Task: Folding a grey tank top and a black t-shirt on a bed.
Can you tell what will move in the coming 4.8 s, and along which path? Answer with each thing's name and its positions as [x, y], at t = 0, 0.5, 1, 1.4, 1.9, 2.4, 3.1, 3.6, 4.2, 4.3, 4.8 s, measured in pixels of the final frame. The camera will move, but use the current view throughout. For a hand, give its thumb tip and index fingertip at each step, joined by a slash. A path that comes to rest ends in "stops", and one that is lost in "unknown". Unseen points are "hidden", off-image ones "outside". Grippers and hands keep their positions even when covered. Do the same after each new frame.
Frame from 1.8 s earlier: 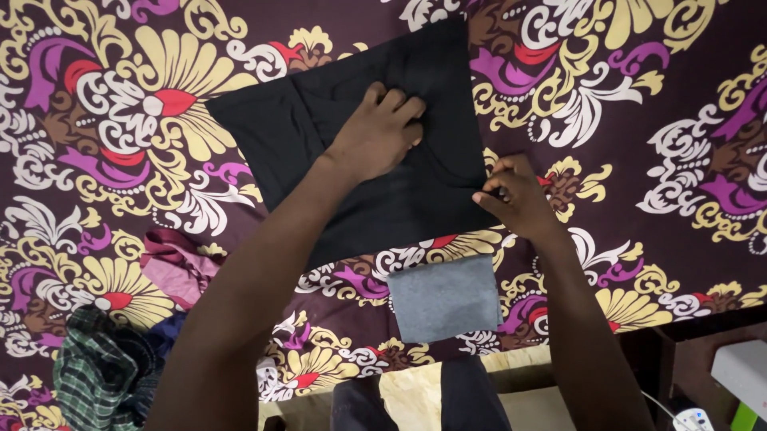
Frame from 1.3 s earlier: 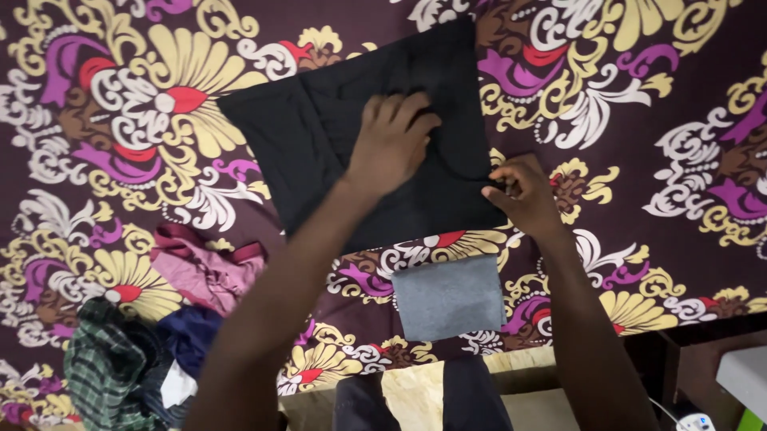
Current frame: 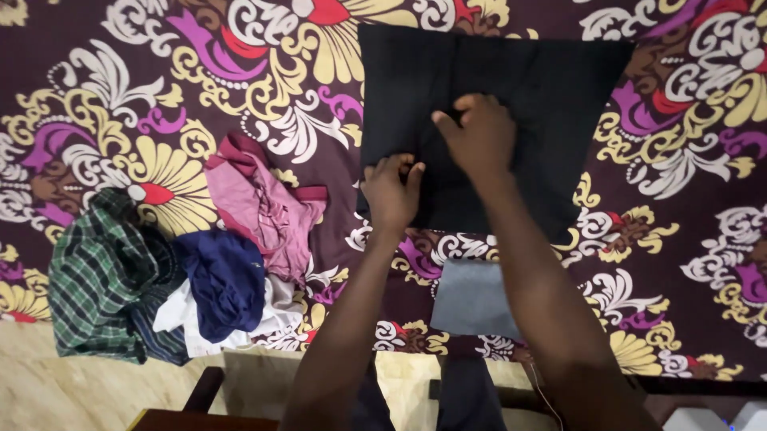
black t-shirt: [479, 132] [462, 133] [468, 128] [470, 131] [479, 135] [477, 132] [480, 132] [482, 140] [485, 140] [489, 136] [481, 137]
left hand: [420, 169]/[411, 168] [410, 188]/[406, 185] [378, 221]/[369, 216] [391, 226]/[372, 214] [391, 223]/[376, 213] [376, 199]/[375, 200] [387, 206]/[377, 203] [437, 138]/[425, 135] [438, 137]/[428, 142] [439, 136]/[430, 141] [429, 146]/[420, 142]
right hand: [440, 116]/[458, 113] [452, 112]/[463, 112] [444, 143]/[468, 110] [433, 85]/[446, 60] [447, 65]/[461, 53] [471, 68]/[489, 65] [516, 166]/[530, 156] [444, 94]/[465, 95] [446, 83]/[443, 76] [441, 97]/[435, 94] [433, 99]/[433, 82]

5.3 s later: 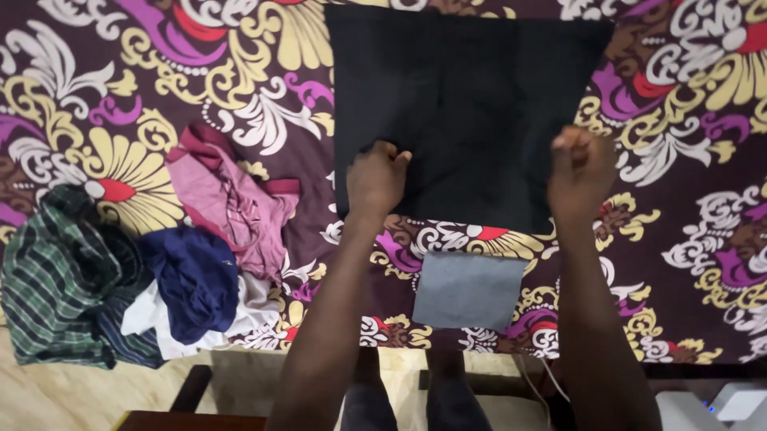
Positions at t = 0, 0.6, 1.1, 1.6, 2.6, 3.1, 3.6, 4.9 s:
black t-shirt: [459, 117] [454, 113] [464, 110] [471, 112] [472, 107] [458, 96] stops
left hand: [404, 150]/[392, 152] [394, 147]/[378, 147] [503, 128]/[488, 120] [507, 121]/[506, 108] [521, 90]/[532, 68] [396, 146]/[376, 141] [415, 16]/[394, 21] [360, 173]/[345, 167]
right hand: [558, 137]/[564, 141] [526, 182]/[540, 182] [516, 164]/[530, 160] [515, 167]/[531, 162] [514, 162]/[531, 162] [526, 166]/[543, 162] [531, 26]/[539, 35] [556, 196]/[571, 182]

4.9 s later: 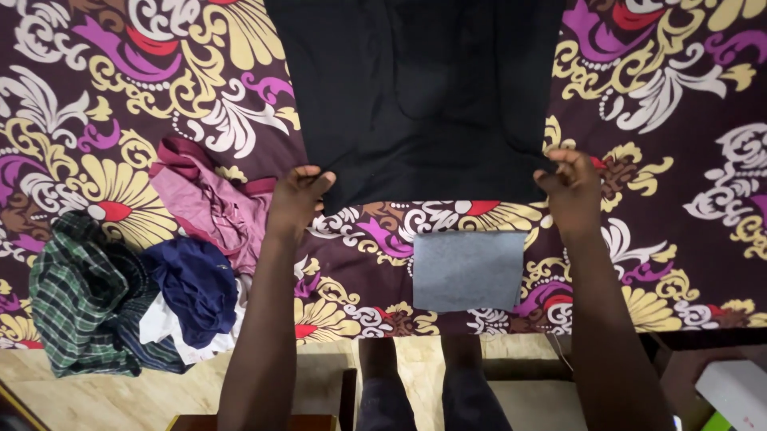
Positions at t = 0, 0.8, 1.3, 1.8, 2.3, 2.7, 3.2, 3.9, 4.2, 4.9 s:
black t-shirt: [422, 86] [422, 91] [417, 84] [425, 86] [423, 96] [407, 96] [404, 100] stops
left hand: [331, 175]/[317, 171] [325, 161]/[306, 139] [311, 163]/[304, 156] [317, 162]/[298, 156] [401, 175]/[412, 159] [480, 155]/[486, 127] [473, 148]/[468, 123] [509, 163]/[506, 142] [510, 167]/[513, 145] [520, 149]/[513, 134]
right hand: [537, 173]/[551, 156] [540, 139]/[547, 123] [358, 134]/[348, 125] [369, 131]/[368, 111] [535, 186]/[546, 176] [512, 183]/[528, 183] [514, 176]/[525, 179] [502, 203]/[521, 183] [503, 202]/[526, 177] [521, 192]/[520, 204]

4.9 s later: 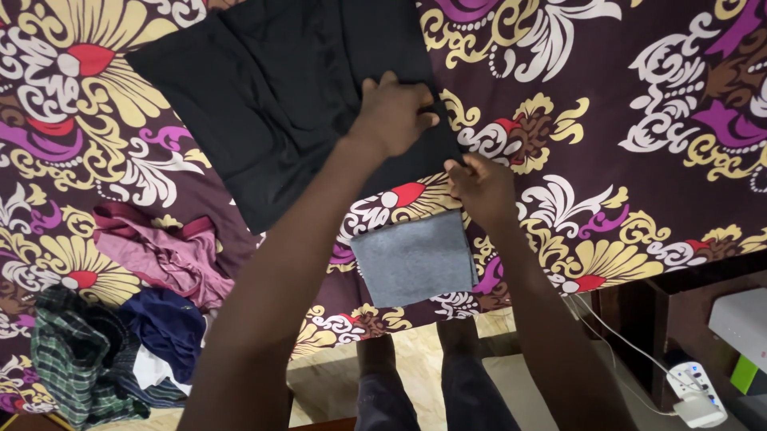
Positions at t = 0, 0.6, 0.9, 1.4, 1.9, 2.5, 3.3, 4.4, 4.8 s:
black t-shirt: [306, 98] [326, 96] [319, 96] [324, 91] [336, 84] [331, 90] [343, 94] [344, 113] [340, 105]
left hand: [434, 121]/[426, 108] [374, 116]/[366, 115] [227, 81]/[222, 77] [247, 56]/[227, 58] [292, 143]/[278, 147] [291, 128]/[282, 143] [268, 236]/[265, 239] [236, 161]/[233, 171] [213, 148]/[214, 166]
right hand: [445, 166]/[452, 178] [463, 159]/[481, 158] [431, 96]/[435, 96] [364, 36]/[384, 28] [407, 115]/[427, 109] [378, 102]/[393, 86] [467, 166]/[480, 168] [458, 91]/[468, 87] [465, 59]/[476, 67]

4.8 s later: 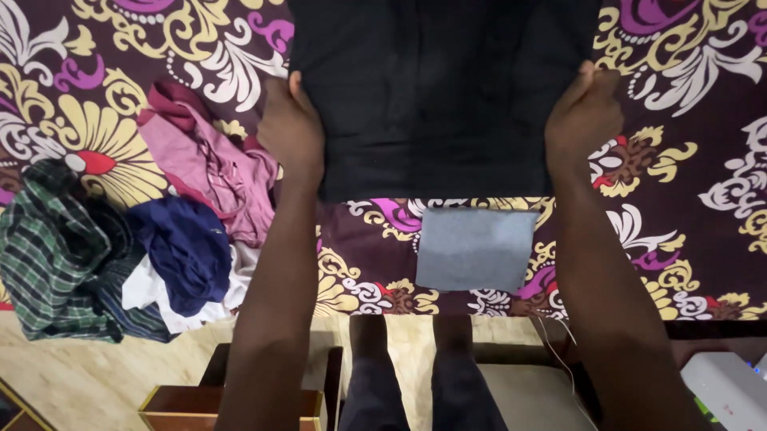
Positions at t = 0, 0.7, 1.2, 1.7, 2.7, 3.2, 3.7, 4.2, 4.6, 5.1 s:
black t-shirt: [441, 77] [439, 93] [434, 85] [444, 64] [446, 63] [433, 87] [437, 86] [436, 90] [431, 92] [434, 97]
left hand: [297, 77]/[287, 96] outside outside [385, 28]/[374, 25] outside [313, 211]/[305, 213] [323, 203]/[315, 206] [304, 206]/[301, 205] [327, 206]/[322, 206] [319, 205]/[298, 203]
right hand: [590, 72]/[591, 83] outside outside [534, 10]/[537, 13] [528, 42]/outside [542, 211]/[568, 208] [550, 199]/[556, 195] [557, 205]/[560, 201] [533, 202]/[544, 201] [547, 206]/[564, 200]

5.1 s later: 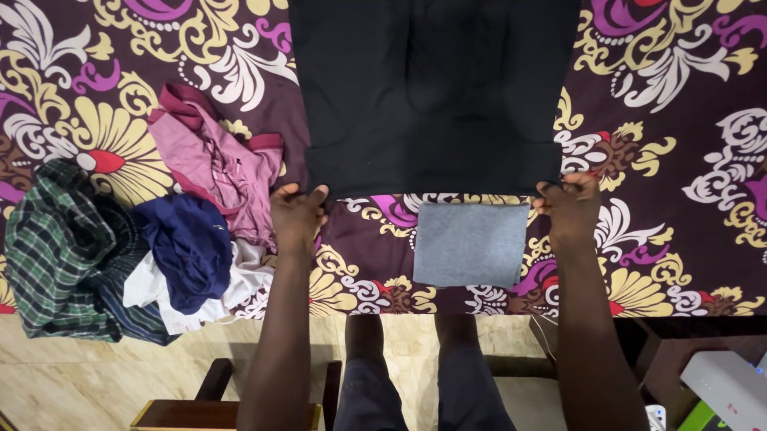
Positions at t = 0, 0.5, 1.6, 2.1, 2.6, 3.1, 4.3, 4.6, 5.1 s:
black t-shirt: [434, 79] [430, 78] [406, 86] [409, 78] [445, 84] [440, 99] [402, 98] [410, 94] [410, 98]
left hand: [322, 187]/[302, 186] [319, 192]/[296, 184] [284, 6]/[269, 14] outside outside outside outside outside/[271, 1] [418, 71]/[396, 9]
right hand: [547, 184]/[563, 177] [538, 185]/[559, 173] [309, 178]/[310, 170] [310, 179]/[311, 170] [400, 182]/[406, 179] [481, 195]/[484, 193] [323, 215]/[329, 208] [304, 204]/[303, 190] [446, 73]/[476, 30]

